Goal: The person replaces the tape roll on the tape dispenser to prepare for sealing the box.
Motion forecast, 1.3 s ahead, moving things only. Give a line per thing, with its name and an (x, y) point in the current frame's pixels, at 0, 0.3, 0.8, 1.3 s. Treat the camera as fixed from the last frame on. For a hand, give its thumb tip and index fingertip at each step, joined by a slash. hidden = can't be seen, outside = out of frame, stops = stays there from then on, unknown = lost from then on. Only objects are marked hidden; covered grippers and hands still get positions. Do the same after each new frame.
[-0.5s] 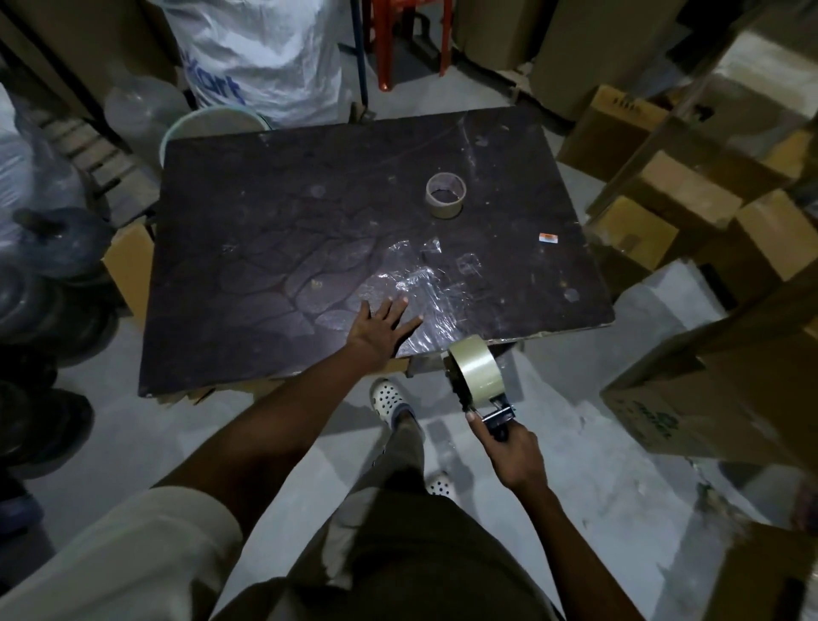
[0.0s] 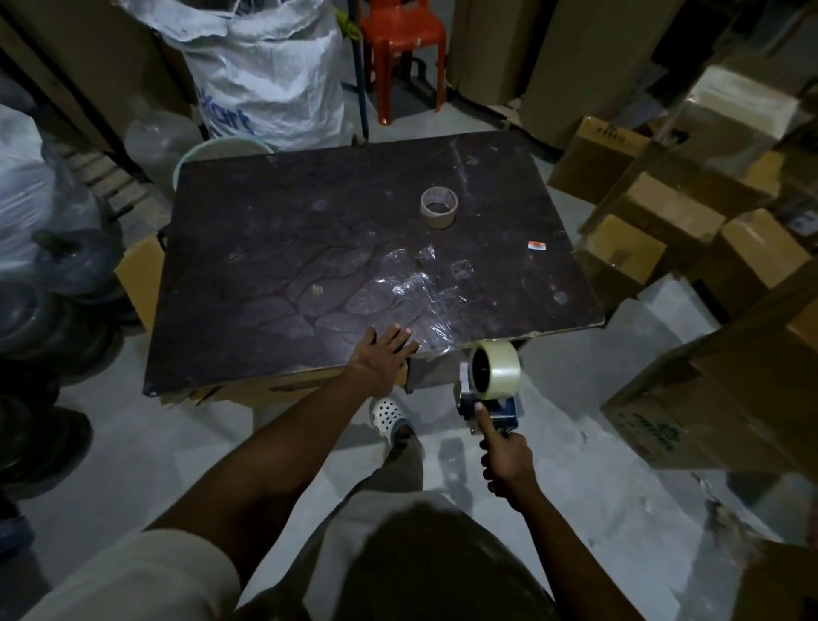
blue tape dispenser with tape roll: (492, 388) (511, 414) (514, 362) (453, 269)
left hand: (387, 379)/(412, 337) (390, 385)/(409, 343) (412, 367)/(386, 306) (387, 308)/(360, 256)
right hand: (480, 410)/(482, 450) (503, 434)/(500, 477) (501, 391)/(508, 419) (446, 301)/(484, 303)

